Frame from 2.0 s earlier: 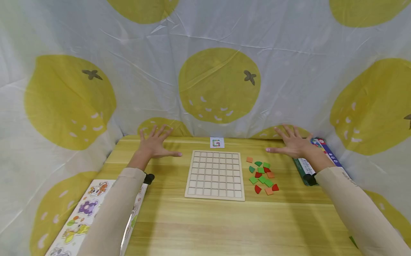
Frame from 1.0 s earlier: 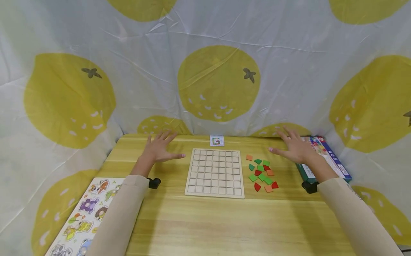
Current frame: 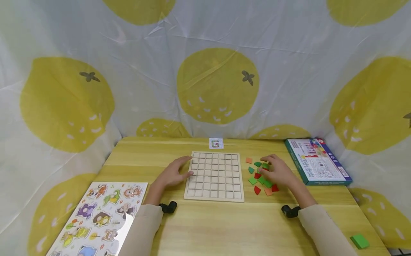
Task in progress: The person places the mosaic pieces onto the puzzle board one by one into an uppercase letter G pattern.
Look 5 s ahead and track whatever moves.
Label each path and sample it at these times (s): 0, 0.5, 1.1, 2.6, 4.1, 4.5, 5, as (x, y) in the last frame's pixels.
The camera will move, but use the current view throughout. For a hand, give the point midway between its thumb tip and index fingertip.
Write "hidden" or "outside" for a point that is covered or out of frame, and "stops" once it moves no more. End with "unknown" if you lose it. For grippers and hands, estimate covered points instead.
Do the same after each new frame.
dark green quarter-circle tile: (251, 170) (251, 170) (250, 169) (215, 160) (202, 160) stops
right hand: (256, 165) (248, 170) (246, 170) (212, 161) (199, 161) (212, 161) (238, 160)

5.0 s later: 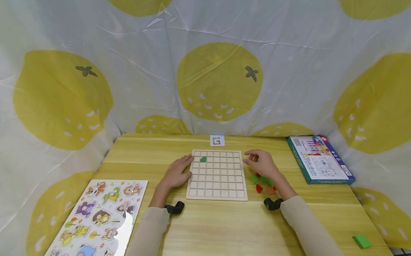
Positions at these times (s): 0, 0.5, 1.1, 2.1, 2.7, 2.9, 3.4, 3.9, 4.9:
light green square tile: hidden (262, 169) (262, 168) (260, 164) (239, 157) (232, 157) (218, 159) (211, 160) (211, 160)
right hand: (240, 158) (256, 163) (260, 170) (257, 166) (236, 159) (229, 159) (215, 161) (208, 162) (207, 161)

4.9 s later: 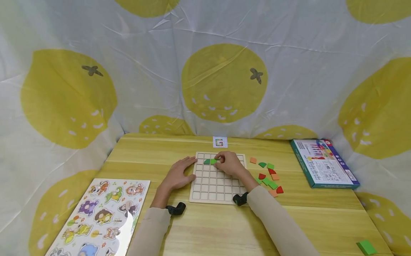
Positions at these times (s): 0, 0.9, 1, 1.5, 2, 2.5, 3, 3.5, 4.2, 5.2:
orange square tile: (253, 161) (253, 161) (253, 161) (253, 161) (253, 160) (254, 161) (254, 159) (247, 157) (228, 161) (220, 162)
right hand: (210, 162) (236, 160) (240, 161) (251, 161) (251, 162) (251, 162) (251, 161) (243, 159) (225, 161) (217, 162)

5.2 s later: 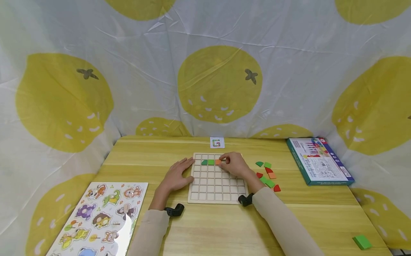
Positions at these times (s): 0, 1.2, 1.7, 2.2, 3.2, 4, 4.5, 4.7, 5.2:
dark green quarter-circle tile: (259, 164) (259, 164) (259, 164) (259, 163) (259, 163) (251, 160) (240, 160) (237, 160) (229, 161)
right hand: (215, 162) (239, 162) (252, 163) (257, 165) (257, 165) (248, 162) (237, 162) (233, 162) (225, 163)

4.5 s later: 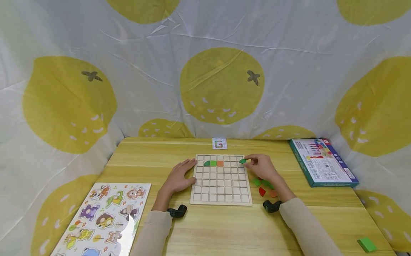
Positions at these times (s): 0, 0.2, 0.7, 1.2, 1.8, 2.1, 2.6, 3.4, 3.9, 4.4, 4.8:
dark green quarter-circle tile: (243, 161) (239, 162) (231, 162) (229, 163) stops
right hand: (240, 163) (236, 163) (228, 164) (225, 165) (223, 165) (223, 165) (225, 165) (255, 164) (265, 166) (267, 164) (268, 165)

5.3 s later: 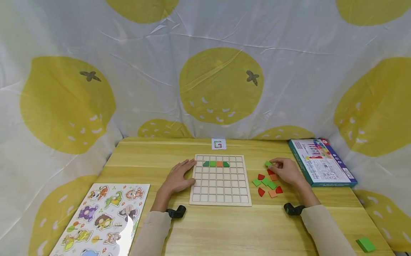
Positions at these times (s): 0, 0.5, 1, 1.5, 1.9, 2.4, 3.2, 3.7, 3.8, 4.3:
light green square tile: (268, 164) (257, 162) (244, 161) (227, 163) (215, 167) (208, 169) stops
right hand: (266, 165) (255, 164) (241, 164) (223, 165) (211, 169) (204, 170) (202, 170) (205, 169) (209, 168) (235, 169)

